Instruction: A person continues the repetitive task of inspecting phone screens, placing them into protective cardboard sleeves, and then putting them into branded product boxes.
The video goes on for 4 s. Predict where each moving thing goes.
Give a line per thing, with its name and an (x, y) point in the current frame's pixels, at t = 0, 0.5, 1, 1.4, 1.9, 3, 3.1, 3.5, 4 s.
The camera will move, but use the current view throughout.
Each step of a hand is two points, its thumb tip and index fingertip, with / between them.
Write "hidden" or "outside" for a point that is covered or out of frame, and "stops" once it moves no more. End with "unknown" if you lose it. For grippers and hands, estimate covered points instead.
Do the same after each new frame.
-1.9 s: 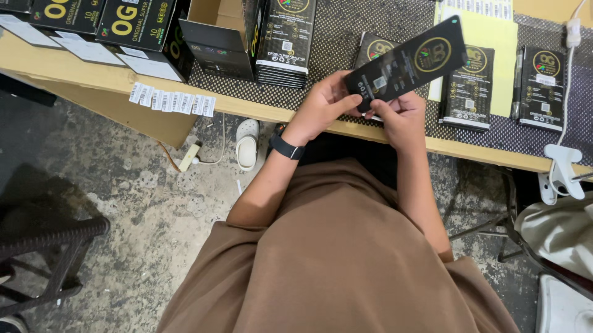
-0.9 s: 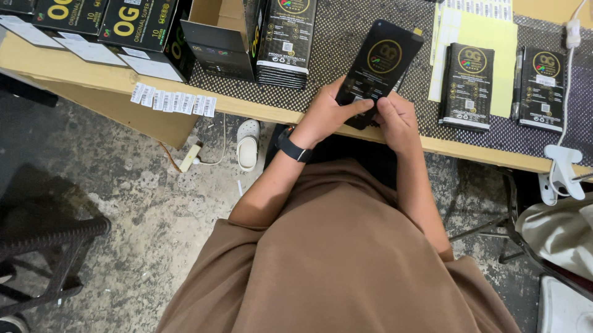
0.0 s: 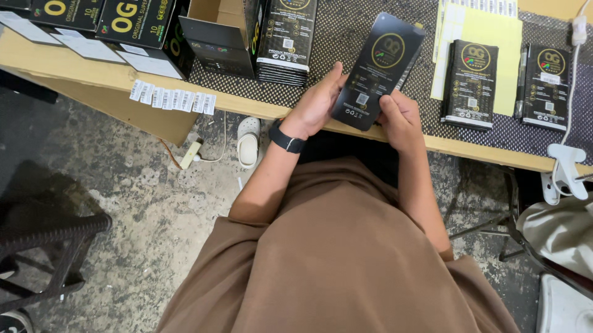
phone screen with orange flex cable: (378, 71) (391, 67) (375, 51) (348, 54) (354, 57) (369, 67) (379, 72) (394, 79) (391, 78)
small white barcode sticker: hidden hidden hidden hidden hidden (240, 168) (315, 153) (405, 67) (395, 64)
left hand: (339, 64)/(374, 77) (362, 98)/(359, 58) (367, 89)/(378, 78) (337, 113)/(353, 77) (339, 112)/(358, 88) (346, 118)/(368, 94) (353, 125)/(383, 98) (372, 123)/(389, 89) (366, 123)/(388, 94)
right hand: (384, 97)/(368, 94) (398, 94)/(382, 101) (372, 115)/(384, 76) (406, 117)/(397, 99) (253, 227)/(232, 209) (266, 244)/(238, 188) (325, 226)/(309, 174) (393, 70)/(425, 41) (380, 67)/(444, 30)

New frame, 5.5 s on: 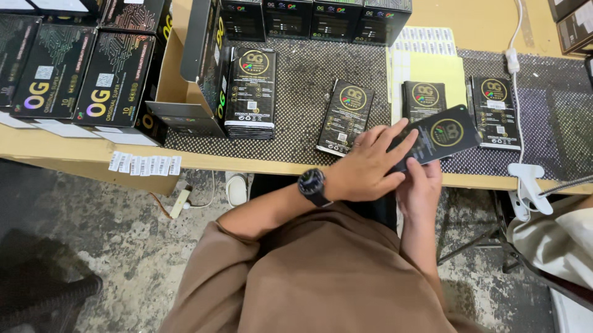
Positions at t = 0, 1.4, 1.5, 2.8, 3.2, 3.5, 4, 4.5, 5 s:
phone screen with orange flex cable: (434, 139) (470, 126) (465, 127) hidden hidden hidden hidden hidden hidden
black OG cardboard sleeve: (345, 118) (335, 146) (337, 147) (382, 145) (420, 123) (454, 109) (433, 110) (428, 119) (428, 119)
black OG cardboard sleeve: (251, 87) (251, 87) (251, 87) (251, 87) (251, 87) (251, 87) (251, 87) (251, 87) (264, 112)
left hand: (403, 177)/(419, 136) (350, 168)/(370, 116) (352, 171)/(373, 119) (386, 175)/(369, 105) (407, 172)/(382, 105) (421, 181)/(436, 139) (415, 177)/(423, 141) (284, 152)/(274, 122) (263, 145)/(258, 136)
right hand: (412, 156)/(418, 145) (445, 147)/(459, 136) (441, 148)/(455, 137) (381, 188)/(413, 126) (416, 151)/(426, 128) (454, 133)/(479, 106) (426, 131)/(443, 115) (359, 136)/(359, 128) (336, 144)/(334, 142)

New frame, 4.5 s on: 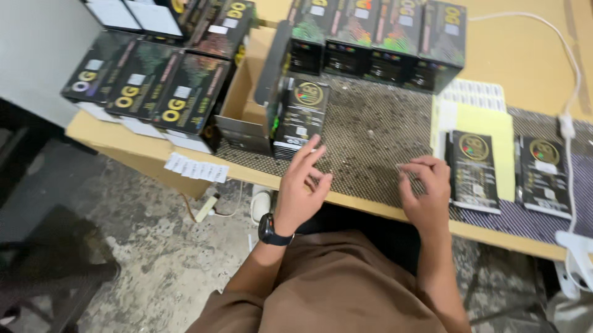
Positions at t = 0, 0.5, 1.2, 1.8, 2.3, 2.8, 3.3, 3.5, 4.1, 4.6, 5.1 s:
black OG cardboard sleeve: (302, 116) (314, 137) (383, 158) (379, 165) (376, 172) (376, 181) (375, 170) (373, 162) (368, 150) (362, 151) (362, 151)
phone screen with orange flex cable: hidden hidden hidden hidden hidden (433, 207) (470, 206) (488, 206) (494, 210) (438, 222) (398, 155)
left hand: (328, 177)/(325, 148) (308, 166)/(305, 158) (366, 184)/(364, 134) (359, 186)/(359, 135) (356, 188)/(357, 143) (354, 190)/(358, 146) (354, 181)/(340, 128) (351, 174)/(338, 128) (357, 180)/(368, 170) (369, 185)/(399, 194) (366, 199)/(387, 151)
right hand: (401, 174)/(402, 167) (376, 179)/(374, 177) (427, 170)/(434, 170) (424, 173)/(434, 170) (403, 179)/(394, 182) (431, 206)/(433, 219) (502, 230)/(497, 233) (522, 231)/(510, 222) (530, 236)/(524, 216) (482, 213)/(482, 221) (454, 164)/(414, 177)

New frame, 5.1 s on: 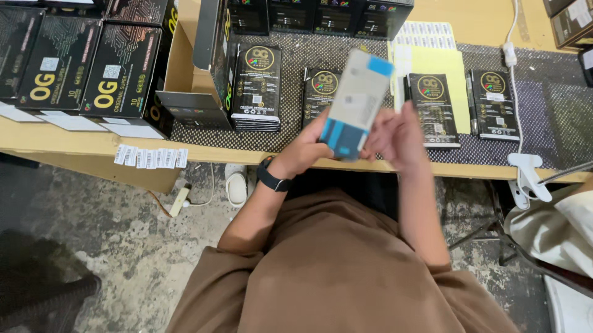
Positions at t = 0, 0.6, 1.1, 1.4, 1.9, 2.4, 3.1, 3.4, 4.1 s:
phone screen with orange flex cable: (357, 105) (330, 90) (328, 94) (330, 95) (329, 94) (326, 96) (318, 86) (321, 86) (361, 71)
left hand: (333, 156)/(346, 103) (329, 138)/(327, 99) (327, 119)/(331, 102) (328, 120)/(332, 102) (330, 125)/(331, 114) (320, 118)/(328, 106) (310, 111)/(315, 92) (313, 116)/(317, 99) (341, 108)/(355, 81)
right hand: (411, 104)/(376, 125) (327, 147)/(327, 137) (323, 148)/(328, 137) (323, 150)/(324, 138) (329, 147)/(329, 143) (338, 140)/(328, 148) (317, 175)/(316, 168) (335, 189)/(339, 162) (349, 161)/(346, 150)

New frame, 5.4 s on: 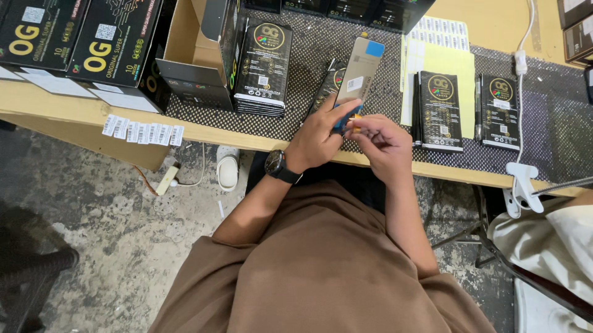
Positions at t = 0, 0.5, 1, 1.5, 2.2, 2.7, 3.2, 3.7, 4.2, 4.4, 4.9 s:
phone screen with orange flex cable: (357, 83) (354, 83) (343, 81) (348, 79) (350, 84) (368, 106) (369, 111) (364, 94) (366, 89) (366, 90) (382, 98)
left hand: (340, 131)/(364, 102) (342, 133)/(360, 101) (336, 120)/(349, 87) (342, 120)/(323, 71) (336, 118)/(329, 72) (348, 142)/(353, 88) (351, 141)/(351, 90) (345, 128)/(339, 81) (366, 151)/(361, 90) (365, 146)/(370, 105) (372, 160)/(380, 154)
right hand: (352, 135)/(355, 122) (354, 133)/(354, 127) (332, 133)/(382, 89) (337, 132)/(375, 97) (359, 138)/(359, 123) (392, 102)/(393, 79) (413, 79)/(393, 59) (389, 83)/(389, 59) (358, 98)/(366, 73) (362, 100)/(363, 68) (378, 112)/(372, 65)

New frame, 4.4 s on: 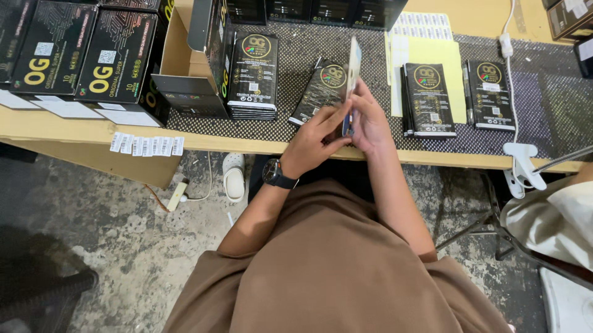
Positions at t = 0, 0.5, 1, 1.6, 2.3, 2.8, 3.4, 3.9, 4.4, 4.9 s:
phone screen with orange flex cable: (351, 88) (364, 93) (364, 112) (370, 96) (369, 96) (349, 84) (347, 85) (342, 77) (339, 79) (351, 97)
clear printed protective film: hidden hidden hidden hidden hidden (349, 84) (350, 85) (318, 118) (342, 146) (348, 135)
left hand: (355, 140)/(354, 101) (361, 152)/(367, 145) (374, 106)/(384, 98) (362, 101)/(371, 90) (336, 122)/(344, 119) (311, 112)/(312, 102) (320, 128)/(316, 107) (318, 121)/(312, 107) (312, 123)/(305, 102) (311, 123)/(309, 100)
right hand: (350, 98)/(348, 69) (362, 107)/(353, 64) (359, 130)/(346, 99) (358, 110)/(357, 69) (381, 94)/(369, 67) (398, 89)/(399, 79) (382, 68)/(384, 65) (320, 155)/(321, 155) (393, 154)/(392, 153) (400, 137)/(398, 135)

